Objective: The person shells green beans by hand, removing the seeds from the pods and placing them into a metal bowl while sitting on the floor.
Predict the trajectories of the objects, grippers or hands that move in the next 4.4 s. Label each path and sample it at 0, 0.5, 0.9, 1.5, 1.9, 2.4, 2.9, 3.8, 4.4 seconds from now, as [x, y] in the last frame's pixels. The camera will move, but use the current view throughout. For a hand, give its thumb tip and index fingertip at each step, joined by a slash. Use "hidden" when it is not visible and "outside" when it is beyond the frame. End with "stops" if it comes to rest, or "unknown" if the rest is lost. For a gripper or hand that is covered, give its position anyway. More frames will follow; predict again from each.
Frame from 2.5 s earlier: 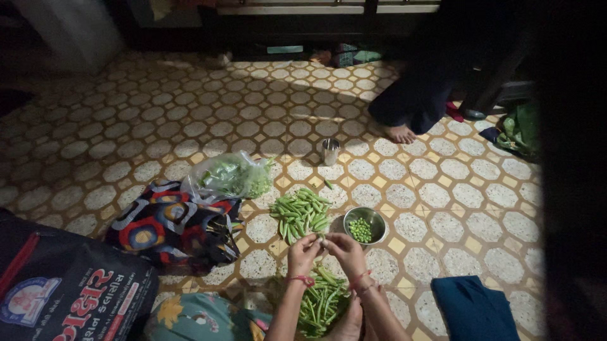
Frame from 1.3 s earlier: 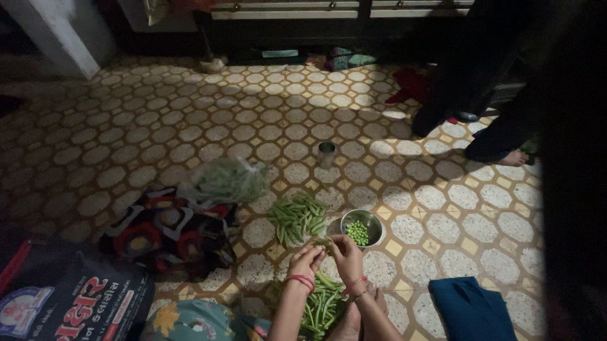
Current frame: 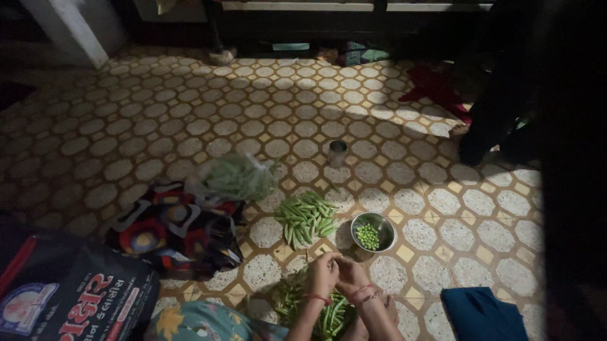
green bean pod: hidden hidden hidden [344, 230] [343, 242] [342, 248] [337, 252] [329, 248] [336, 254]
left hand: [337, 261]/[338, 254] [327, 218]/[326, 218] [329, 209]/[331, 205] [339, 232]/[339, 230] [341, 250]/[341, 236] [339, 256]/[340, 243] [327, 247]/[331, 244] [319, 248]/[320, 245] [335, 253]/[335, 254]
right hand: [338, 255]/[332, 254] [390, 228]/[376, 224] [381, 234]/[371, 230] [351, 235]/[348, 230] [350, 244]/[345, 242] [349, 248]/[343, 249] [339, 258]/[340, 259] [335, 257]/[339, 249] [339, 257]/[342, 252]

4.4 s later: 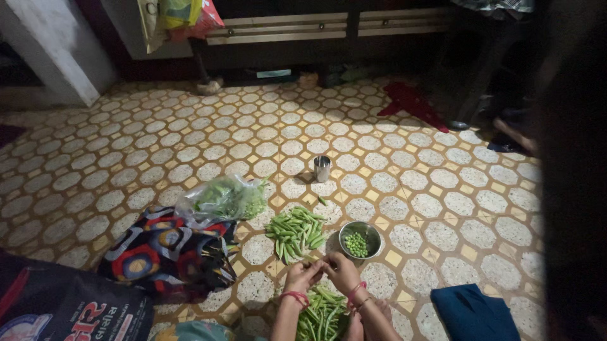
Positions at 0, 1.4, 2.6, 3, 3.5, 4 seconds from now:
left hand: [318, 262]/[319, 263] [318, 265]/[318, 262] [334, 268]/[334, 247] [326, 233]/[313, 220] [347, 248]/[340, 232] [281, 256]/[281, 260]
right hand: [322, 265]/[325, 260] [332, 253]/[331, 249] [349, 246]/[334, 238] [344, 253]/[318, 253] [341, 252]/[327, 251] [370, 243]/[358, 242]

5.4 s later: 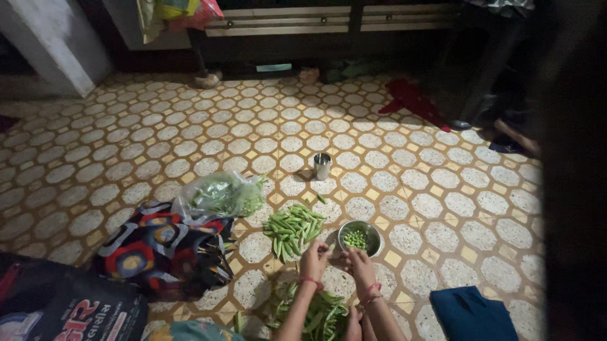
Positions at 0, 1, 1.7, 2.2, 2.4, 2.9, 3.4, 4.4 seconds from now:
green bean pod: [330, 249] [324, 252] [309, 257] [325, 248] [326, 248] [324, 256] [316, 255] [316, 256]
left hand: [330, 251]/[326, 247] [318, 250]/[319, 248] [301, 248]/[303, 245] [324, 257]/[320, 246] [324, 258]/[322, 245] [319, 254]/[323, 250] [313, 250]/[312, 247] [309, 247]/[310, 249]
right hand: [350, 248]/[347, 247] [335, 253]/[329, 254] [322, 264]/[325, 259] [330, 253]/[327, 250] [330, 253]/[328, 251] [333, 252]/[329, 251] [322, 261]/[321, 265] [321, 261]/[324, 267]

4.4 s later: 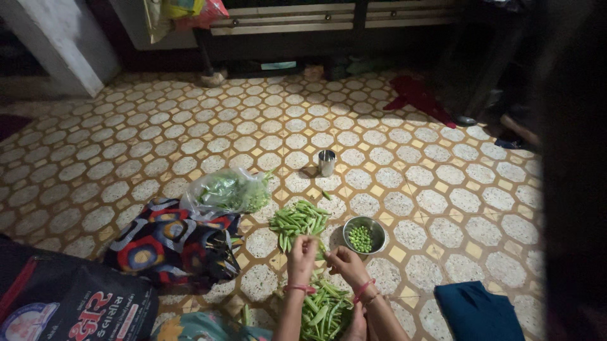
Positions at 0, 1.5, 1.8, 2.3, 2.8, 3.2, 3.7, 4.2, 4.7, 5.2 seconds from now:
left hand: [315, 240]/[315, 242] [321, 247]/[315, 247] [311, 242]/[318, 245] [325, 253]/[320, 252] [313, 253]/[313, 252] [320, 249]/[321, 246] [320, 248]/[321, 246] [324, 247]/[324, 245] [324, 248]/[323, 246] [319, 244]/[315, 242]
right hand: [326, 254]/[330, 260] [325, 255]/[329, 260] [327, 255]/[330, 261] [330, 253]/[329, 260] [355, 262]/[353, 265] [372, 286]/[375, 293] [374, 286]/[375, 292] [374, 286]/[377, 293] [374, 286]/[379, 291] [345, 259]/[341, 257]

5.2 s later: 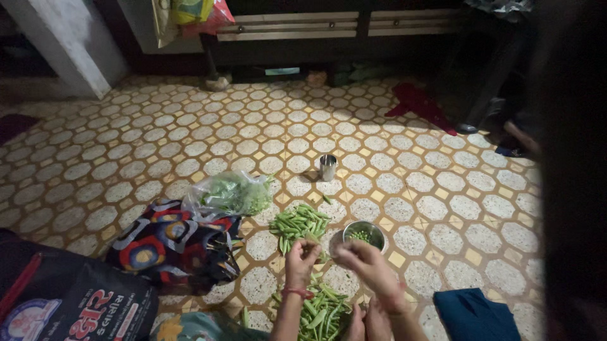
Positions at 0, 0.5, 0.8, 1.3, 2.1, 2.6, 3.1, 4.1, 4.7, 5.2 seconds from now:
green bean pod: hidden hidden hidden hidden hidden hidden hidden hidden [316, 240] [329, 243]
left hand: [319, 246]/[316, 245] [318, 248]/[315, 248] [313, 246]/[315, 248] [327, 252]/[324, 250] [297, 238]/[307, 235] [271, 239]/[306, 226] [326, 256]/[336, 246] [303, 237]/[306, 241] [320, 240]/[316, 241] [331, 256]/[323, 247]
right hand: [346, 261]/[342, 260] [331, 254]/[331, 263] [331, 256]/[336, 262] [330, 256]/[335, 262] [330, 260]/[334, 265] [336, 251]/[324, 257] [334, 260]/[325, 259] [366, 244]/[362, 243] [353, 250]/[349, 249] [339, 246]/[335, 242]

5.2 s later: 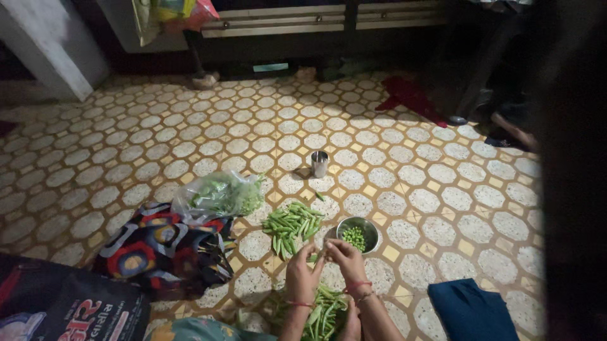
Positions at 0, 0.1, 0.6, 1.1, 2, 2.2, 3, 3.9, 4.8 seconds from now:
green bean pod: [320, 243] [319, 247] [323, 248] [323, 248] [315, 251] [316, 250] [319, 253] [309, 257] [318, 262]
left hand: [322, 257]/[314, 248] [321, 254]/[315, 244] [320, 253]/[317, 246] [319, 249]/[319, 246] [299, 252]/[304, 249] [301, 247]/[307, 246] [313, 252]/[317, 248] [309, 258]/[313, 248] [322, 263]/[321, 261]
right hand: [330, 245]/[327, 242] [328, 249]/[324, 245] [327, 249]/[324, 247] [326, 251]/[325, 249] [331, 251]/[326, 249] [330, 251]/[328, 249] [331, 251]/[326, 250] [352, 245]/[352, 244] [327, 262]/[320, 265]

